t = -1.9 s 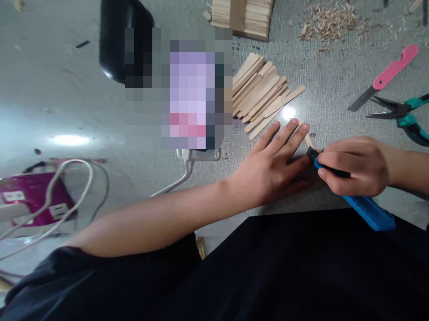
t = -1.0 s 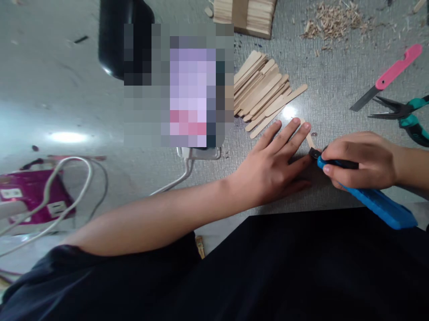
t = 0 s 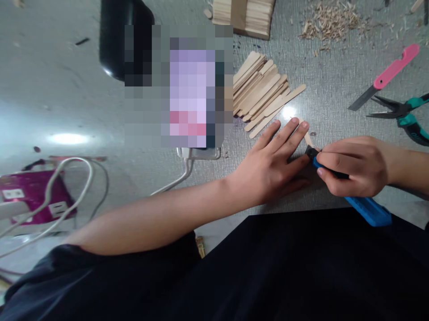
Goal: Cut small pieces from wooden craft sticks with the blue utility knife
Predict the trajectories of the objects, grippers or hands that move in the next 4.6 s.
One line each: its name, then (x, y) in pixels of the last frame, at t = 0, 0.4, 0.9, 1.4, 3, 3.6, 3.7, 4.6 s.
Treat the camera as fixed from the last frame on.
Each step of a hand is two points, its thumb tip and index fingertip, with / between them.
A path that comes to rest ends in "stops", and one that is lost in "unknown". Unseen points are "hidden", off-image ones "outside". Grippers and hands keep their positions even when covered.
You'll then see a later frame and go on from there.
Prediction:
blue utility knife: (353, 195) (351, 193) (375, 149) (375, 148) hidden (368, 178) (370, 177) (381, 154)
left hand: (305, 179)/(307, 156) (305, 179)/(310, 154) (304, 178)/(316, 151) stops

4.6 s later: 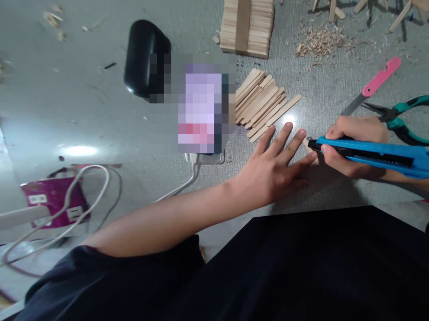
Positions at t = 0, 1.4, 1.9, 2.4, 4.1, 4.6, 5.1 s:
blue utility knife: (372, 153) (370, 143) hidden hidden hidden (363, 129) (364, 138)
short wooden craft stick: (306, 143) (294, 128) (295, 130) (296, 134) stops
left hand: (301, 180)/(315, 155) (308, 156)/(298, 136) (307, 157)/(299, 130) (303, 161)/(305, 134) (302, 152)/(304, 146) (302, 151)/(307, 139) (301, 159)/(304, 123)
right hand: (322, 153)/(337, 151) (317, 149)/(329, 140) unknown

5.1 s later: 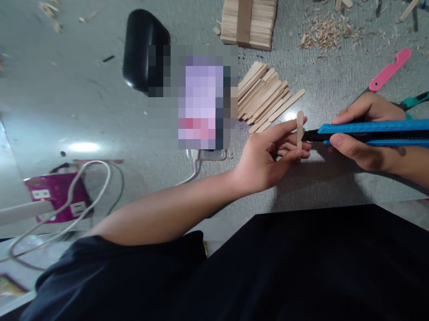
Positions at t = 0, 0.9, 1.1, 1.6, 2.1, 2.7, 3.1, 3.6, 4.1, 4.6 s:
blue utility knife: (372, 134) (372, 134) (371, 133) (373, 136) (374, 138) (377, 126) (375, 128) (374, 134) (373, 142) (373, 144)
short wooden craft stick: (300, 131) (297, 134) (302, 134) (300, 144) (303, 140) (312, 135) (311, 134) stops
left hand: (304, 156)/(308, 119) (300, 155)/(302, 111) (302, 155)/(305, 120) (302, 160)/(308, 122) (310, 173)/(309, 152) (308, 193)/(322, 146) (307, 191)/(321, 147) (308, 187)/(322, 146) stops
right hand: (325, 142)/(335, 129) (322, 140)/(332, 135) (323, 136)/(332, 133) (319, 140)/(326, 135) (320, 142)/(329, 138) (332, 129)/(341, 128) (331, 131)/(343, 127) (329, 138)/(338, 132) (327, 140)/(335, 137) (326, 142)/(332, 139)

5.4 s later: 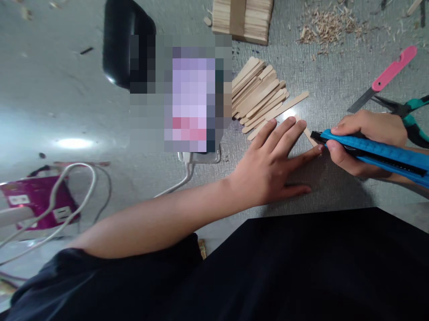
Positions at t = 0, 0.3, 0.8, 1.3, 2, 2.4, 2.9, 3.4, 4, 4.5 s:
blue utility knife: (374, 153) (372, 171) (366, 171) (385, 126) (389, 116) (385, 123) (382, 126) (382, 150) (386, 117) (383, 93)
right hand: (329, 145)/(331, 143) (325, 149)/(335, 155) (319, 155)/(333, 156) (326, 130)/(339, 135) (320, 145)/(344, 133) (332, 129)/(341, 135) (327, 131)/(334, 135) (326, 143)/(334, 145) (316, 150)/(343, 135) (331, 140)/(334, 115)

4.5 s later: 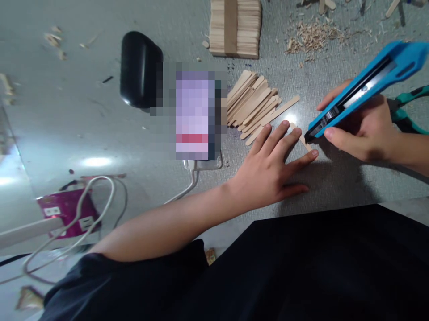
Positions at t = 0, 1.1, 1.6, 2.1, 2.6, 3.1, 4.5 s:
blue utility knife: (365, 89) (369, 104) (368, 109) (368, 114) (367, 115) (368, 113) (372, 114)
right hand: (322, 138)/(323, 114) (331, 132)/(330, 123) (328, 136)/(327, 122) (329, 139)/(325, 127) (331, 141)/(327, 127) (326, 141)/(324, 128) (308, 146)/(345, 137)

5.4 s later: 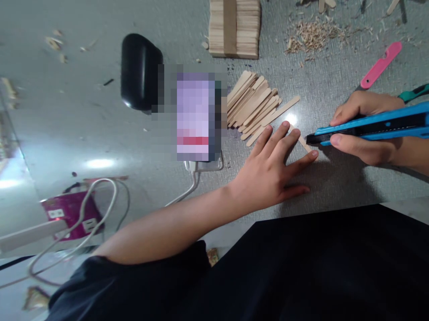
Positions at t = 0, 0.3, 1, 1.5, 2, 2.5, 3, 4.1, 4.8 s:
blue utility knife: (372, 127) (371, 130) (372, 124) (369, 126) (371, 120) stops
right hand: (331, 137)/(335, 131) (330, 141)/(336, 132) (328, 135)/(339, 131) (326, 138)/(332, 131) (325, 133)/(335, 131) (321, 129)/(328, 122) (324, 133)/(332, 129) stops

